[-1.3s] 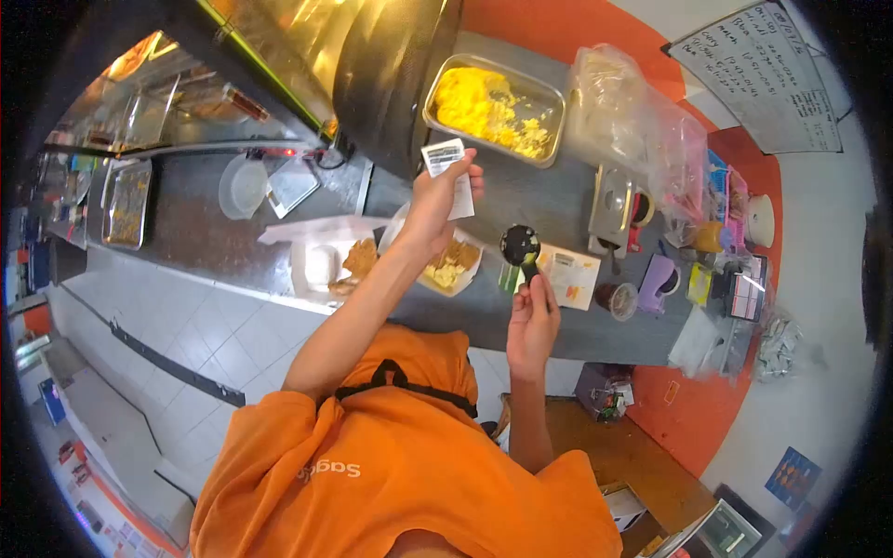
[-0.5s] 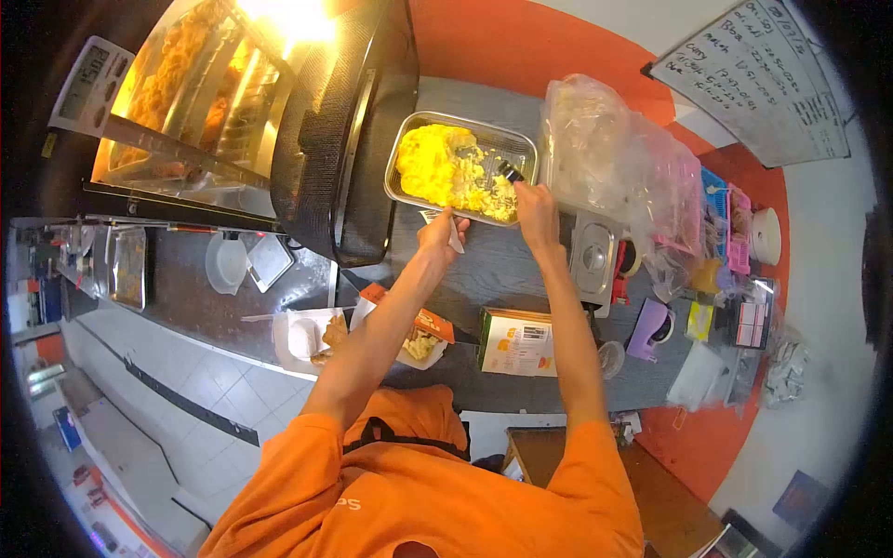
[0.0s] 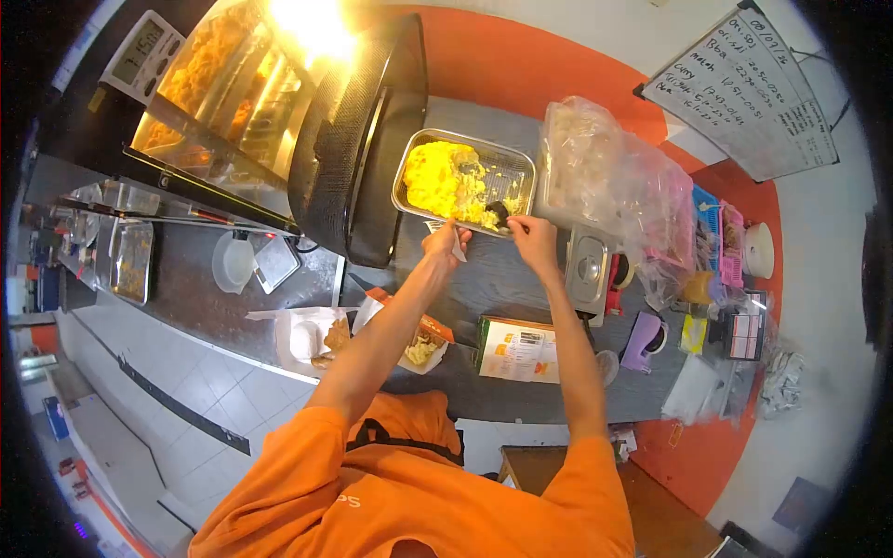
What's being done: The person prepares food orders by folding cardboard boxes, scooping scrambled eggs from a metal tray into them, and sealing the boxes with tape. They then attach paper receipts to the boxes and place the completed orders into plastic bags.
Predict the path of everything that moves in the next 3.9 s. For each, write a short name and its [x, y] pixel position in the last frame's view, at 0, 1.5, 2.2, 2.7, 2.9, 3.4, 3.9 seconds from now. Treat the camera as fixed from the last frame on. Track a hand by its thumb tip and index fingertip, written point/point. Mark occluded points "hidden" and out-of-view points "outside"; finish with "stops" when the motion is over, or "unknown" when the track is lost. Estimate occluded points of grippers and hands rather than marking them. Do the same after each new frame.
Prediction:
black serving spoon: [500, 213] [502, 285] [476, 214] [495, 198] [473, 175] [498, 220] [511, 204]
white paper receipt: [449, 240] [428, 244] [429, 225] [430, 225] [433, 227] [434, 226] [442, 241]
left hand: [450, 218]/[455, 222] [432, 225]/[436, 228] [437, 213]/[443, 217] [438, 214]/[446, 221] [437, 213]/[446, 220] [437, 214]/[445, 223] [433, 224]/[445, 225]
right hand: [513, 224]/[510, 218] [503, 336]/[507, 323] [489, 229]/[486, 227] [498, 192]/[492, 192] [485, 183]/[478, 176] [513, 227]/[500, 215] [523, 213]/[516, 207]

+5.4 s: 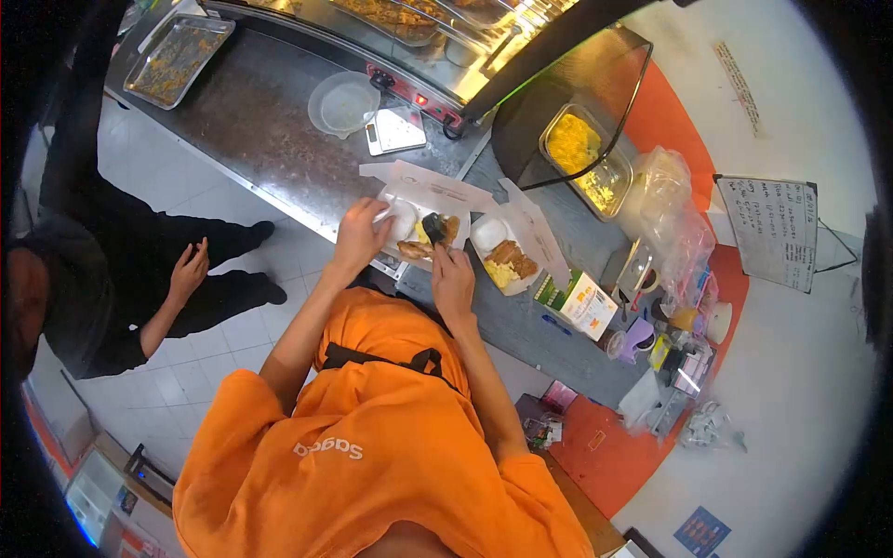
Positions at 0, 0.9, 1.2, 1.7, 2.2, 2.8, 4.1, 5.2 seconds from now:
black serving spoon: [435, 232] [433, 233] [568, 243] [590, 156] stops
white paper receipt: [382, 215] [393, 215] [398, 215] [575, 216] [579, 227] [557, 236] [536, 253] [555, 247]
left hand: [389, 219]/[384, 208] [397, 219]/[395, 207] [400, 193]/[415, 194] [580, 187]/[591, 191] [584, 202]/[583, 201] [561, 211]/[560, 206] [541, 228]/[552, 223] [558, 221]/[557, 219]
right hand: [438, 255]/[441, 245] [442, 255]/[445, 245] [585, 276]/[578, 272] [700, 255]/[702, 253] [672, 235]/[672, 235] [687, 238]/[685, 237] [687, 262]/[693, 250] [675, 239]/[671, 239]

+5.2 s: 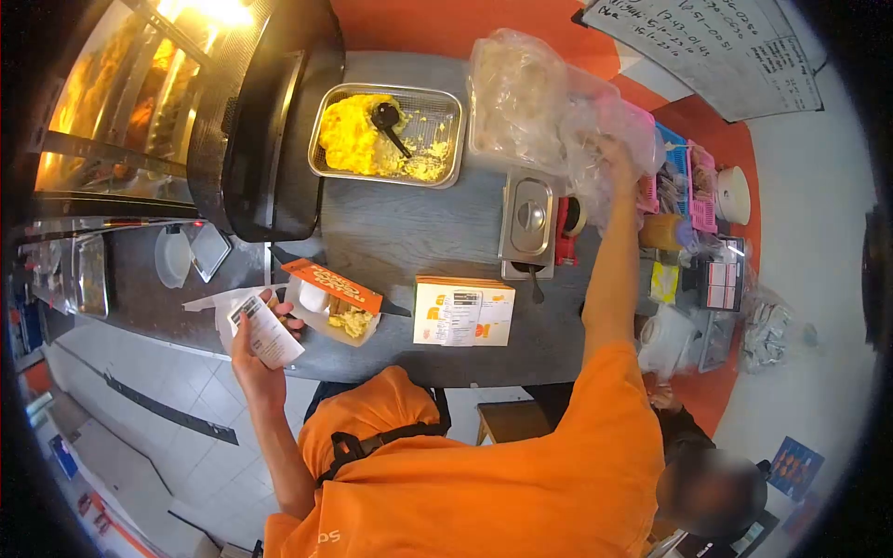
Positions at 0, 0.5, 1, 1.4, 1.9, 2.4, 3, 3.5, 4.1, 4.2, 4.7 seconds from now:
white paper receipt: [266, 332] [261, 365] [260, 417] [236, 420] [334, 422] [448, 383] [472, 331] [460, 344] [448, 360] [443, 366] [339, 401]
small green sauce packet: hidden [646, 227] [320, 286] stops
small green sauce packet: hidden [652, 231] [392, 336] [262, 329] stops
brown sauce packets: hidden hidden hidden hidden hidden hidden hidden [701, 197] [723, 199] [728, 214] [423, 353]
left hand: [237, 314]/[267, 293] [236, 352]/[259, 335] [240, 407]/[259, 391] [212, 413]/[233, 395] [311, 416]/[352, 400] [446, 370]/[456, 352] [461, 308]/[462, 303] [447, 322]/[450, 314] [436, 344]/[444, 330] [432, 352]/[440, 336] [330, 392]/[347, 382]
right hand: [585, 138]/[585, 138] [626, 230]/[639, 220] [344, 380]/[355, 366] [279, 407]/[280, 383] [392, 444]/[394, 431] [725, 298]/[719, 290] [680, 211]/[681, 211] [706, 196]/[698, 201] [727, 211]/[722, 209] [740, 232]/[734, 227] [420, 352]/[401, 354]

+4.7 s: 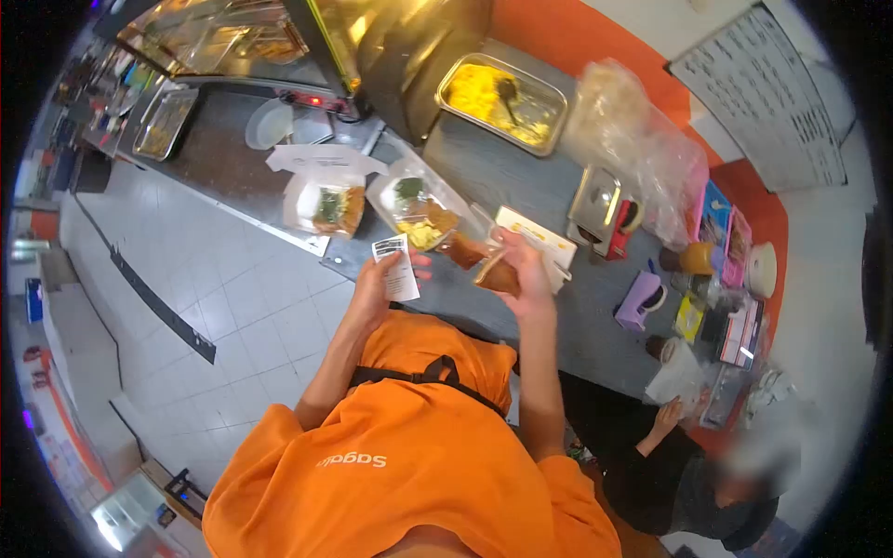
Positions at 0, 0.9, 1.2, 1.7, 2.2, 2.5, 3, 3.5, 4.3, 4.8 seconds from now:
white paper receipt: [396, 268] [315, 277] [429, 291] [456, 278] stops
white, green and orange food box: [536, 244] [536, 244] [536, 244] [536, 244] [536, 244] [536, 244] [536, 244] [536, 244] [536, 244] [552, 281]
blue pen: [518, 292] [518, 292] [518, 292] [468, 311] [458, 306] [458, 310] [446, 311] [452, 312] [459, 262] [459, 262]
brown sauce packets: [486, 265] [321, 207] stops
left hand: [396, 251]/[414, 252] [314, 271]/[330, 267] [424, 300]/[431, 277] [438, 294]/[449, 274] [438, 295]/[444, 270] [439, 294]/[445, 270] [434, 296]/[445, 271] [432, 296]/[445, 270] [438, 284]/[449, 253] [504, 285]/[516, 257]
right hand: [508, 224]/[486, 228] [404, 271]/[406, 263] [518, 298]/[529, 291] [459, 304]/[465, 302] [453, 297]/[458, 295] [451, 301]/[456, 299] [442, 305]/[448, 303] [447, 302]/[454, 301] [535, 287]/[565, 283] [548, 325]/[564, 308]

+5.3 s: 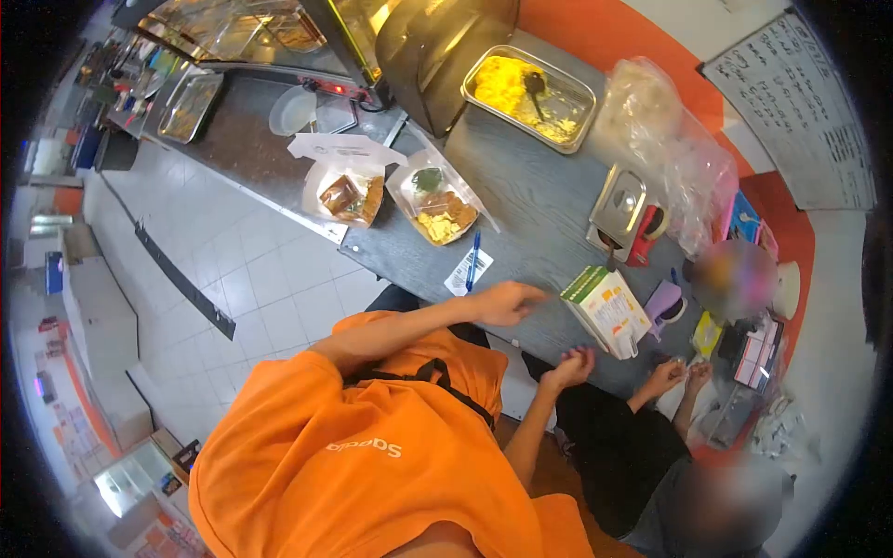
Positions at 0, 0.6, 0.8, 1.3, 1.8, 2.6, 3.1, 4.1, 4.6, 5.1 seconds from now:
white paper receipt: [469, 271] [480, 262] [519, 250] [535, 248] stops
orange Mang Katsu food box: [435, 201] [433, 201] [436, 201] [461, 213] [476, 223] [463, 224] [458, 239] [458, 239] [476, 256] [470, 266]
blue pen: [473, 261] [497, 247] [544, 235] stops
left hand: [527, 312]/[546, 296] [411, 216]/[399, 201] [412, 216]/[408, 195] [442, 200]/[445, 190] [463, 215]/[473, 201] [438, 236]/[429, 220] [431, 242]/[416, 200] [428, 227]/[420, 207] [464, 265]/[465, 212] [459, 238]/[448, 219]
right hand: [573, 352]/[588, 346] [471, 262]/[476, 246] [520, 241]/[523, 231] [496, 263]/[507, 254] [467, 208]/[506, 182] [472, 218]/[487, 242] [477, 259]/[483, 259] [490, 243]/[499, 245] [456, 252]/[487, 234] [478, 247]/[503, 247]

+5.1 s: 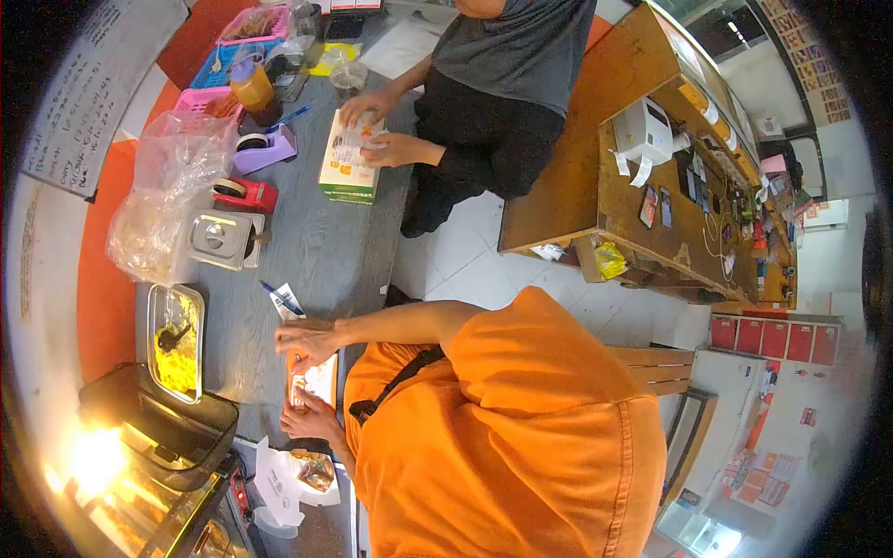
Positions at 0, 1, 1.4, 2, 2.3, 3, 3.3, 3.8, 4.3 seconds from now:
orange Mang Katsu food box: [313, 377] [307, 378] [306, 377] [304, 375] [303, 379] [306, 399] [320, 323] [310, 323] [310, 323]
orange Mang Katsu food box: [310, 474] [310, 474] [310, 474] [310, 474] [310, 474] [310, 474] [310, 474] [312, 434] [302, 418]
strip of clear tape: hidden hidden [258, 193] [281, 194] [285, 365] hidden hidden hidden hidden
left hand: [297, 388]/[287, 400] [286, 394]/[286, 393] [286, 395]/[286, 393] [290, 388]/[283, 383] [290, 390]/[265, 384] [289, 404]/[275, 408] [314, 515]/[316, 521] [276, 444]/[274, 441] [322, 464]/[325, 460]
right hand: [295, 373]/[287, 350] [290, 203]/[290, 202] [250, 188]/[253, 193] [282, 201]/[281, 197] [279, 358]/[264, 339] [337, 374]/[289, 382] [347, 301]/[301, 311] [307, 388]/[291, 385] [301, 435]/[258, 410]

